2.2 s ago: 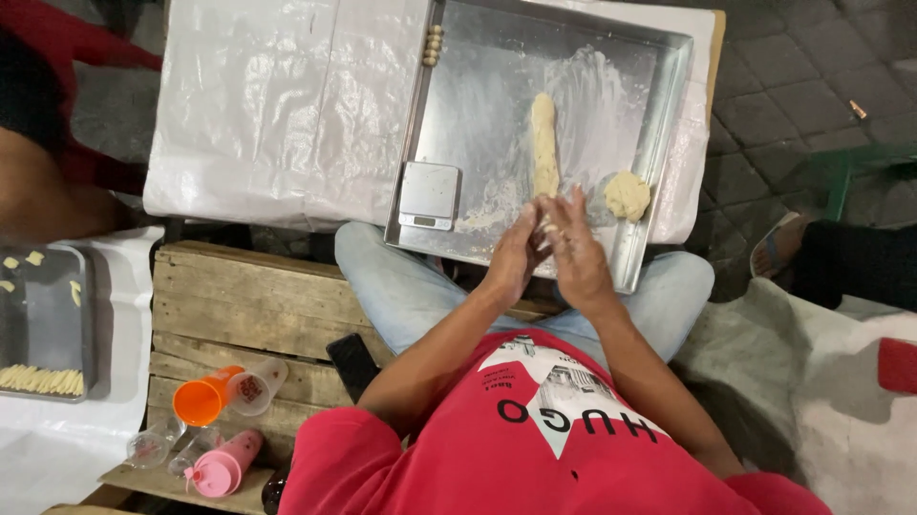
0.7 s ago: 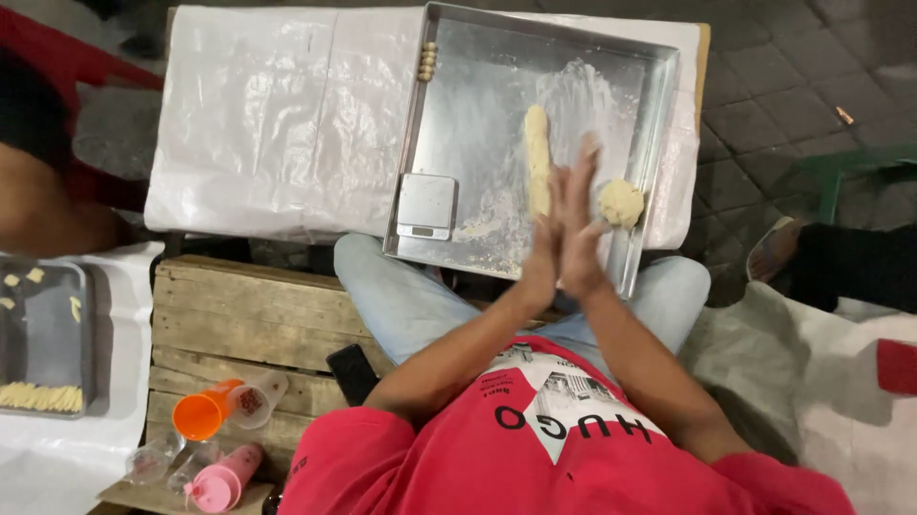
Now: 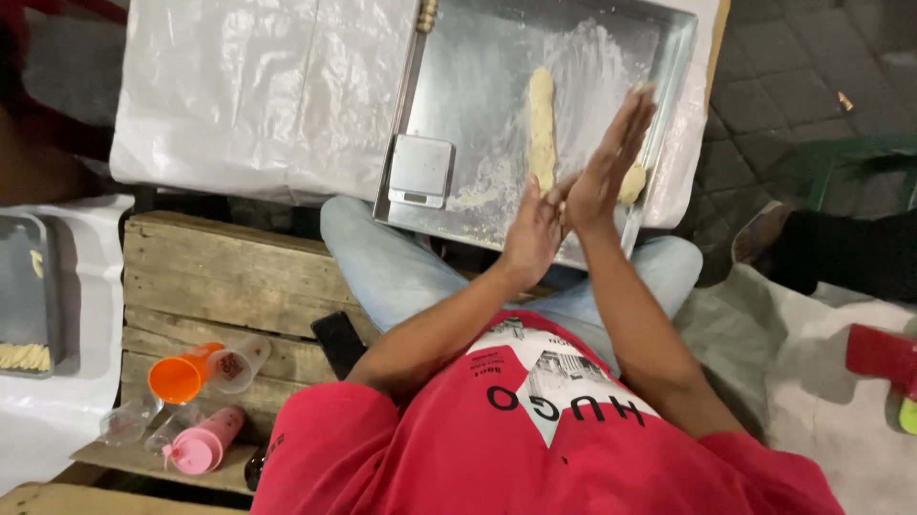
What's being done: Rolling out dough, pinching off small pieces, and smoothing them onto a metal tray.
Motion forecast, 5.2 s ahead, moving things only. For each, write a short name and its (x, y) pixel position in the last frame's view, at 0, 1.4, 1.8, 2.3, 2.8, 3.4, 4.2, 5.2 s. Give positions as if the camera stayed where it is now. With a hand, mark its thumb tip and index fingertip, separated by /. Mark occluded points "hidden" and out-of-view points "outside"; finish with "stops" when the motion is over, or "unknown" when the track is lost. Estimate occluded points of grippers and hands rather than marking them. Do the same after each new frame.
small dough piece: hidden hidden hidden hidden hidden (552, 194) (558, 221) (566, 212)
left hand: (534, 182)/(573, 169) (431, 30)/(430, 28) (412, 23)/(419, 15) (415, 29)/(418, 23) (499, 149)/(500, 127) (528, 208)/(547, 179) (536, 215)/(548, 181) (550, 188)/(549, 187)
right hand: (605, 156)/(631, 101) (551, 197)/(553, 215) (546, 190)/(548, 207) (545, 195)/(549, 208) (536, 193)/(563, 184) (546, 192)/(554, 193) (560, 220)/(566, 218) (568, 213)/(573, 209)

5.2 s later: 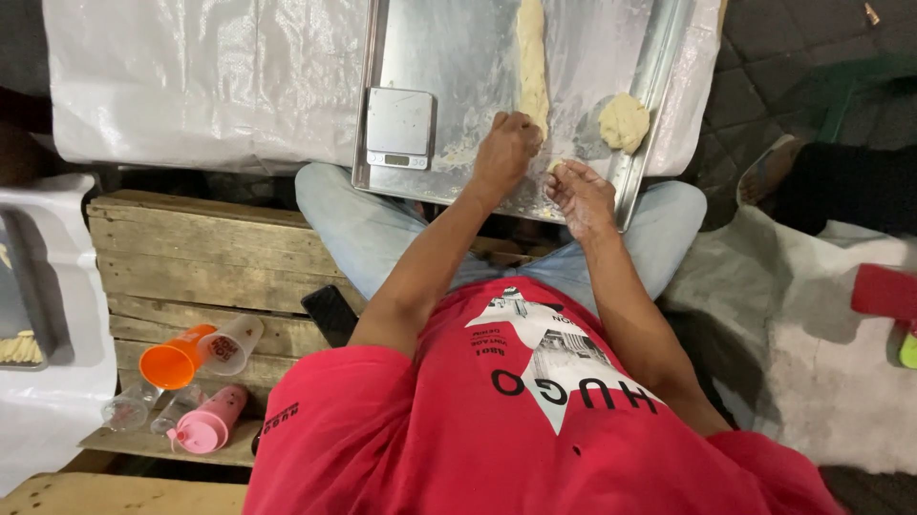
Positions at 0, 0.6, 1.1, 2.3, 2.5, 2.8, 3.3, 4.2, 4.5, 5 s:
small dough piece: (555, 166) (504, 148) (405, 124) (529, 187) (531, 184) (528, 182) (523, 180) (544, 174) (550, 173) (547, 167)
left hand: (536, 140)/(535, 138) (504, 157)/(506, 148) (407, 128)/(402, 130) (526, 192)/(526, 178) (528, 185)/(531, 178) (520, 183)/(519, 177) (503, 185)/(498, 155) (503, 175)/(508, 159) (511, 181)/(515, 162) (511, 178)/(515, 160)
right hand: (557, 167)/(563, 162) (553, 164)/(554, 161) (558, 193)/(562, 191) (536, 190)/(536, 185) (537, 191)/(539, 185) (522, 194)/(534, 176) (521, 189)/(520, 171) (555, 168)/(555, 167) (548, 171)/(548, 160) (549, 173)/(551, 162)

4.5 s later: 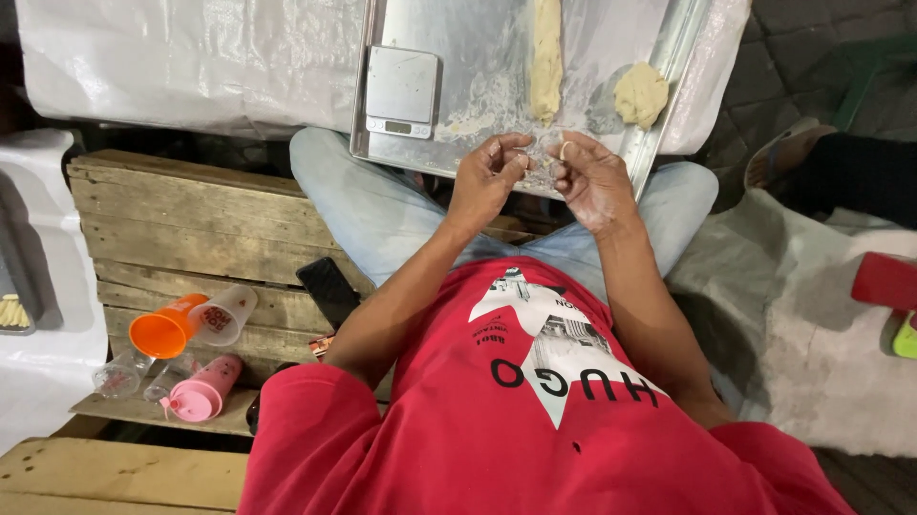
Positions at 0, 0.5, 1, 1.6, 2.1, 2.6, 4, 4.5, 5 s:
small dough piece: (565, 149) (561, 142) (571, 149) (565, 154) (563, 145) (558, 156) hidden hidden outside
left hand: (523, 156)/(529, 136) (524, 153)/(529, 134) (522, 157)/(530, 140) (523, 161)/(531, 145) (531, 168)/(539, 148) (558, 175)/(547, 146) outside outside outside

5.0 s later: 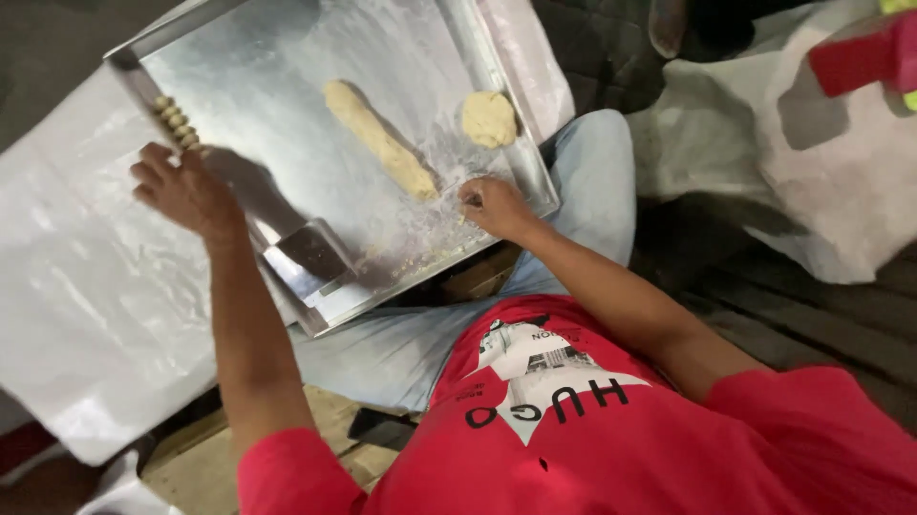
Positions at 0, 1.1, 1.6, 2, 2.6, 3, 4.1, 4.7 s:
small dough piece: hidden hidden hidden hidden (430, 187) (449, 205) (316, 262) (331, 254)
left hand: (181, 143)/(184, 142) (503, 366)/(497, 357) (392, 237)/(362, 207) (422, 221)/(416, 186) (415, 223)/(414, 184) (423, 231)/(414, 188) (314, 270)/(307, 267) (335, 259)/(334, 258)
right hand: (460, 197)/(461, 189) (452, 203)/(459, 193) (455, 205)/(452, 181) (427, 194)/(430, 186) (426, 195)/(434, 193) (446, 207)/(448, 196) (458, 221)/(460, 210) (444, 236)/(442, 227)

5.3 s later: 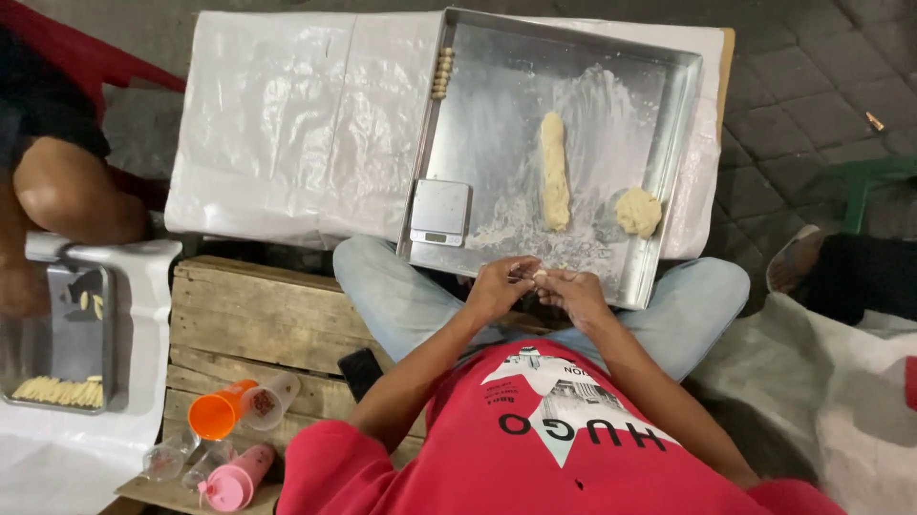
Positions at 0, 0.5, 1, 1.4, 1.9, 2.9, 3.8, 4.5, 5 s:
small dough piece: (540, 275) (544, 285) (551, 283) (546, 269) hidden hidden hidden hidden (570, 277)
left hand: (534, 283)/(539, 263) (544, 285)/(547, 274) (553, 291)/(557, 275) (543, 271)/(543, 266) (543, 269)/(545, 273) (545, 280)/(529, 247) (538, 260)/(542, 249) (539, 273)/(545, 246) (537, 270)/(542, 249)
right hand: (540, 278)/(541, 273) (553, 283)/(547, 285) (559, 279)/(553, 277) (557, 273)/(558, 266) (551, 277)/(556, 262) (550, 274)/(545, 261) (566, 251)/(564, 245) (556, 263)/(557, 257) (574, 248)/(565, 260)

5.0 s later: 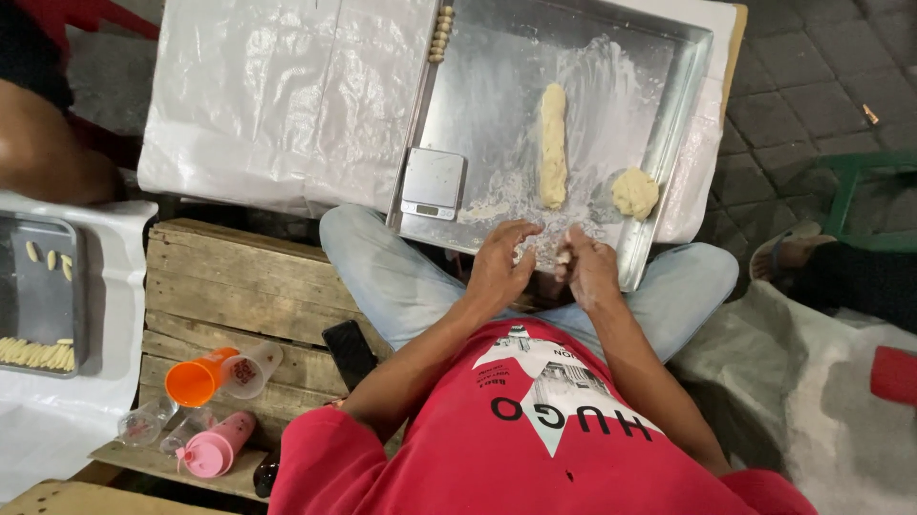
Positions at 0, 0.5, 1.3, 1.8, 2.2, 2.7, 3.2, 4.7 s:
small dough piece: (563, 257) (561, 253) (557, 245) (564, 230) (569, 226) (547, 238) hidden hidden
right hand: (569, 228)/(559, 239) (563, 234)/(558, 229) (550, 247)/(549, 245) (558, 236)/(556, 227) (564, 230)/(559, 223) (555, 229)/(546, 236) (540, 243)/(543, 246) (563, 234)/(565, 233)

